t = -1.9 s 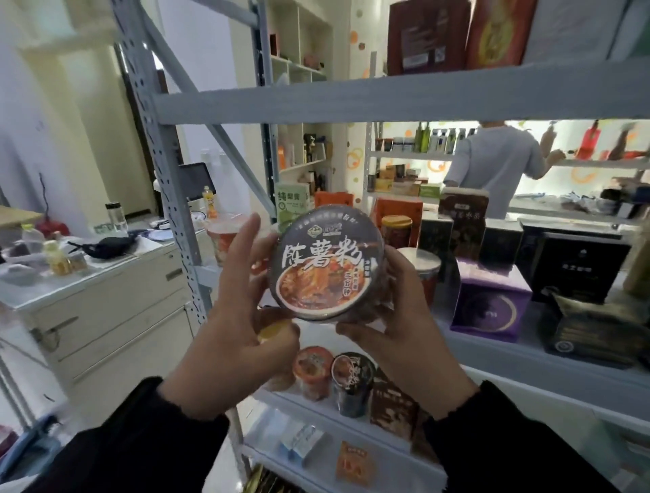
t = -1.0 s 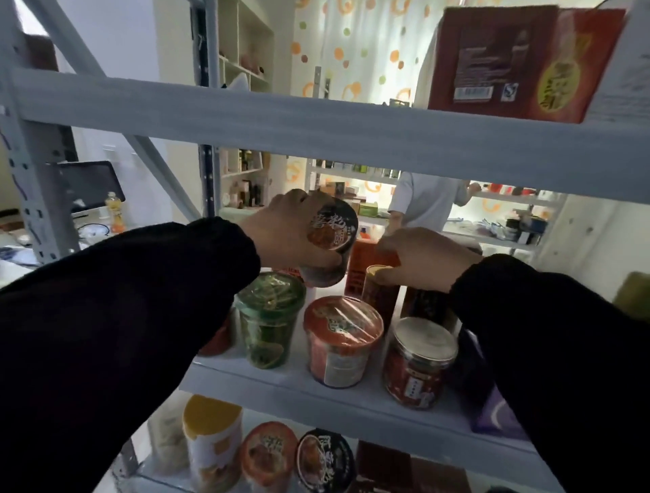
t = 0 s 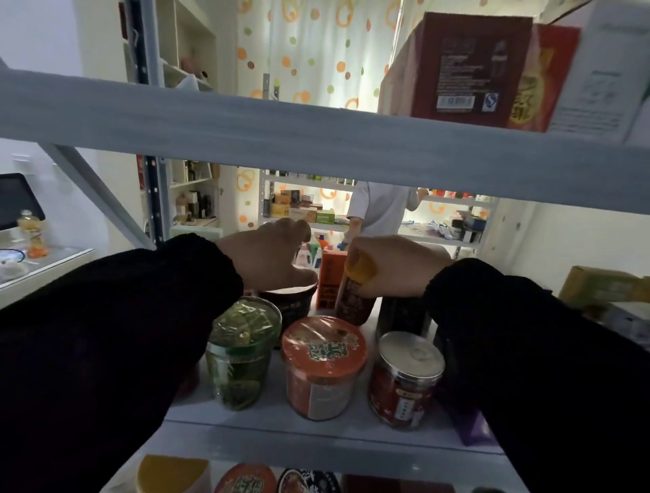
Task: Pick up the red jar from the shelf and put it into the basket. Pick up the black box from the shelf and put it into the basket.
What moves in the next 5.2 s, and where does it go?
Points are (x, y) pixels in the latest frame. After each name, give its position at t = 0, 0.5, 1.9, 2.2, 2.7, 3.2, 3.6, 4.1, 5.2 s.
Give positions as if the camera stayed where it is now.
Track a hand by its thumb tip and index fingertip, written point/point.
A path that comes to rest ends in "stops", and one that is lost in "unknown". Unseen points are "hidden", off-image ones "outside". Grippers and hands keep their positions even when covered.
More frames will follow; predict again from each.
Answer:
red can with yellow lid: (356, 290) (409, 319) outside outside outside outside outside outside (368, 282)
left hand: (319, 275)/(308, 237) (452, 372)/(401, 287) outside outside outside outside outside outside (395, 272)/(383, 223)
right hand: (357, 289)/(351, 264) (417, 307)/(407, 252) outside outside outside outside outside outside (404, 308)/(397, 274)

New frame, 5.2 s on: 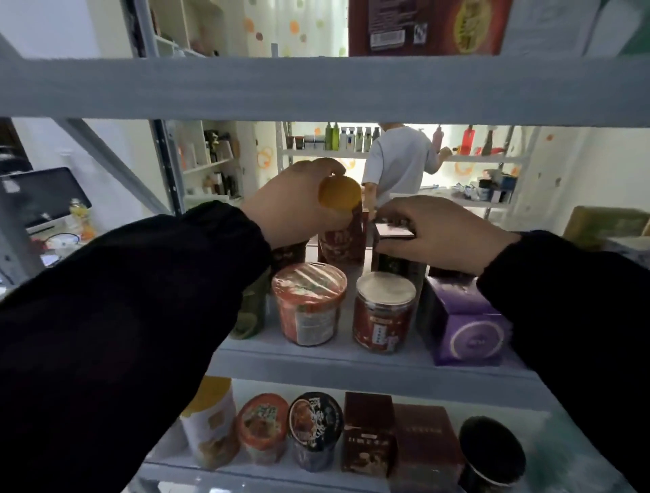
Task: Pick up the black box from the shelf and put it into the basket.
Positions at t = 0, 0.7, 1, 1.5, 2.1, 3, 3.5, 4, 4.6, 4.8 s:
red can with yellow lid: (340, 224) (345, 258) (348, 258) (347, 250) stops
tall black Luckyfine box: (396, 252) (396, 252) (393, 252) (407, 221) (293, 363) outside outside outside outside outside
left hand: (356, 209)/(348, 168) (360, 237)/(350, 216) (358, 242)/(345, 225) (387, 252)/(376, 189) (278, 384)/(303, 350) outside outside outside outside outside
right hand: (371, 243)/(371, 217) (395, 258)/(390, 226) (394, 256)/(388, 225) (406, 236)/(413, 204) (326, 330)/(322, 298) outside/(334, 470) outside/(460, 492) outside outside outside

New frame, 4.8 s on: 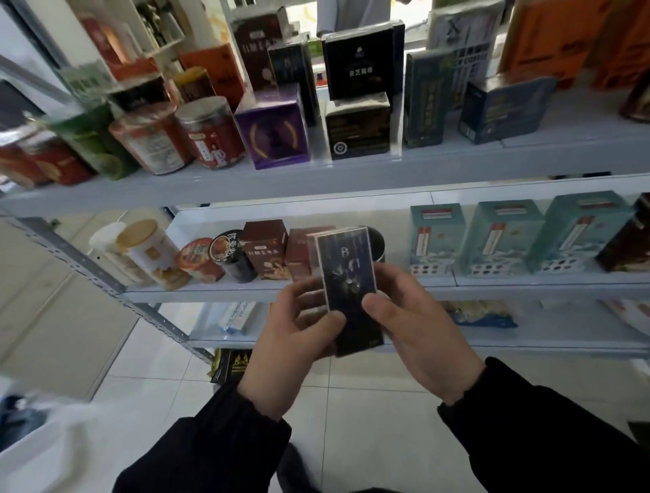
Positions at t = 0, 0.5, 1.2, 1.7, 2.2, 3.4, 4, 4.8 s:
tall black Luckyfine box: (347, 292) (304, 234) (209, 32) (223, 70) (238, 84) (235, 80) stops
tall black Luckyfine box: (296, 67) (296, 67) hidden hidden hidden outside (339, 121) (367, 238)
left hand: (339, 313)/(326, 283) (305, 281)/(268, 235) (202, 128)/(184, 80) (201, 141)/(206, 108) (212, 134)/(214, 108) (262, 73)/(241, 2) (326, 138)/(313, 110) (334, 250)/(343, 243)
right hand: (354, 298)/(357, 269) (296, 243)/(314, 200) (211, 69)/outside (208, 70)/(214, 43) (230, 76)/(226, 51) outside (338, 64)/(348, 38) (402, 236)/(387, 221)

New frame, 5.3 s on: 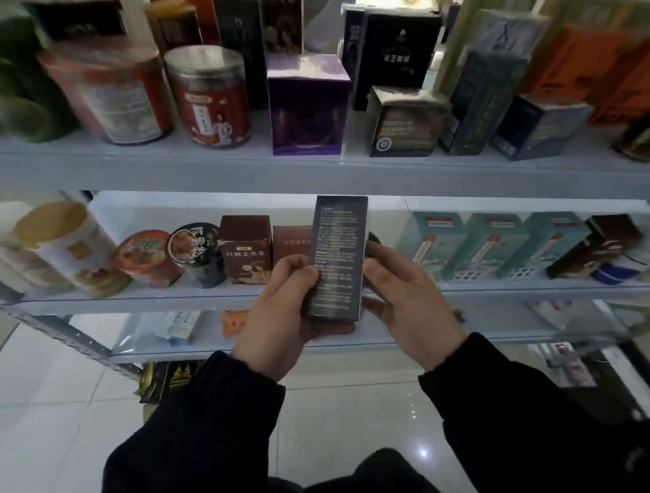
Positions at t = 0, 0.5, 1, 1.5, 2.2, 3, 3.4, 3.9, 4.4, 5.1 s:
tall black Luckyfine box: (337, 258) (327, 270) (315, 282) (302, 286) (321, 282) (316, 186) outside outside (325, 30) (317, 33)
flat black reishi coffee box: (398, 54) (398, 54) (398, 54) (398, 54) (398, 54) (398, 54) (398, 54) (398, 54) (398, 57) outside
left hand: (313, 266)/(323, 262) (289, 272)/(305, 279) (296, 297)/(298, 294) (265, 293)/(300, 298) (276, 311)/(282, 274) (241, 223)/(231, 91) outside outside outside outside
right hand: (367, 262)/(354, 242) (351, 254)/(340, 245) (349, 277)/(342, 252) (328, 288)/(328, 247) (322, 310)/(323, 263) (283, 242)/(331, 137) (331, 18)/outside outside (419, 41)/(408, 17) outside

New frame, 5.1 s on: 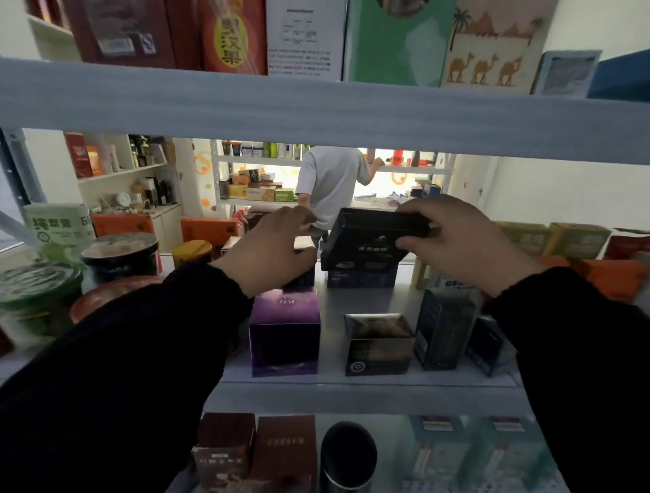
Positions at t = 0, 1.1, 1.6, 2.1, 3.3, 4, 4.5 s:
flat black reishi coffee box: (372, 242) outside outside outside outside (551, 486) (483, 315)
left hand: (315, 247)/(314, 214) outside/(409, 467) outside outside outside outside/(494, 470) (470, 325)/(455, 270)
right hand: (399, 239)/(394, 214) outside/(415, 452) outside/(527, 472) outside/(538, 489) outside/(591, 485) outside/(586, 460) (468, 329)/(488, 287)

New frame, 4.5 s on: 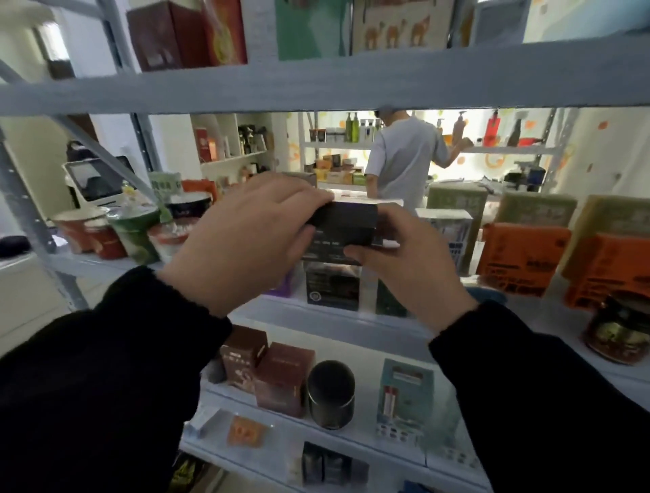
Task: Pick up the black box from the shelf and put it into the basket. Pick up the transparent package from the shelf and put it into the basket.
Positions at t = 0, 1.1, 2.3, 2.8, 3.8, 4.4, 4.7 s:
flat black reishi coffee box: (340, 233) (355, 235) (352, 233) (352, 233) (352, 233) (352, 233) hidden
transparent black coffee package: (447, 234) (436, 245) (541, 332) (499, 425) outside outside outside
left hand: (307, 230)/(321, 196) (349, 216)/(355, 206) (519, 332)/(499, 305) (512, 492)/(463, 382) outside outside outside
right hand: (344, 249)/(350, 213) (437, 234)/(431, 211) (586, 296)/(552, 269) (545, 462)/(515, 381) outside/(369, 476) outside outside

